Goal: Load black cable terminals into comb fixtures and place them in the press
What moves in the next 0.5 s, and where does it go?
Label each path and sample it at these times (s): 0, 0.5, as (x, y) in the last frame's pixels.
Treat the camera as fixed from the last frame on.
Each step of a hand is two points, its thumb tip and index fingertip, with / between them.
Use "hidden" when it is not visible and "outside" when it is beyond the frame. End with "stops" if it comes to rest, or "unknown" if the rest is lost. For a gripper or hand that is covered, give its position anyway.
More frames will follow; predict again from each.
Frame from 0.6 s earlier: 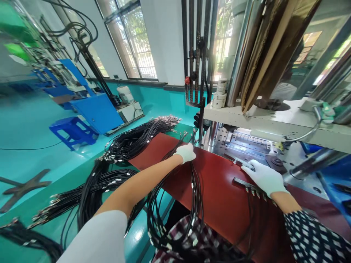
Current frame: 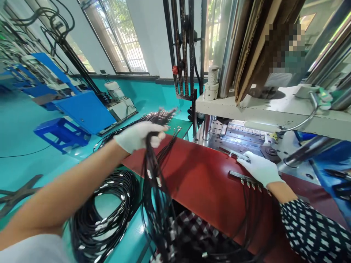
black cable bundle: (154, 174) (143, 127)
left hand: (167, 129)/(166, 133) (182, 134)/(179, 127)

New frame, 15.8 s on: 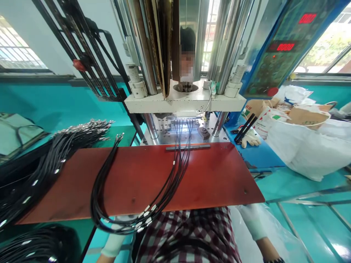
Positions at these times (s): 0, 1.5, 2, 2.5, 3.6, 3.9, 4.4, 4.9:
black cable bundle: (165, 200) (165, 200) (165, 200) (161, 201) (175, 192) (172, 202) stops
black cable bundle: (185, 247) (185, 247) (185, 247) hidden (244, 207) (228, 210) (227, 203) (219, 206)
metal comb fixture bar: (188, 148) (188, 148) (188, 148) (188, 148) (188, 148) (188, 148) (189, 147) (163, 154)
right hand: (233, 197)/(234, 189) (234, 188)/(236, 182) unknown

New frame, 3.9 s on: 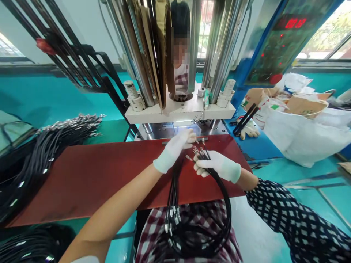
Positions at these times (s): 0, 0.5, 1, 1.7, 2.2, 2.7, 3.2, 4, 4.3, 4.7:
black cable bundle: (227, 205) (225, 198) (217, 201) (215, 206) (208, 206) (205, 205) (203, 202) stops
metal comb fixture bar: (188, 141) (186, 141) (159, 149) (173, 157) (169, 155) (167, 155) (169, 156) (170, 156) stops
left hand: (186, 133)/(193, 130) (170, 143)/(170, 138) (155, 153)/(152, 153) (177, 142)/(178, 153) (172, 143)/(173, 153) (170, 142)/(170, 152) (172, 143)/(172, 154) (173, 145)/(173, 154) stops
right hand: (194, 163)/(195, 162) (191, 162)/(189, 168) (180, 167)/(182, 173) (174, 174)/(180, 180) (171, 176)/(176, 183) (169, 169)/(172, 171) (169, 170)/(176, 174) (172, 168)/(173, 173) (173, 167)/(177, 172) (170, 168)/(176, 173)

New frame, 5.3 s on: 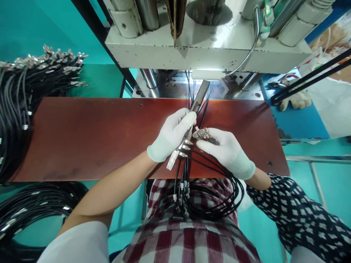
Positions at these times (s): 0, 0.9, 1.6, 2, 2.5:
metal comb fixture bar: (188, 126) (193, 125) (193, 129) stops
left hand: (198, 112)/(194, 125) (203, 118)/(192, 130) stops
right hand: (198, 141)/(197, 144) (193, 137)/(201, 144) (203, 135)/(207, 148) (202, 132)/(202, 139) (213, 136)/(201, 133)

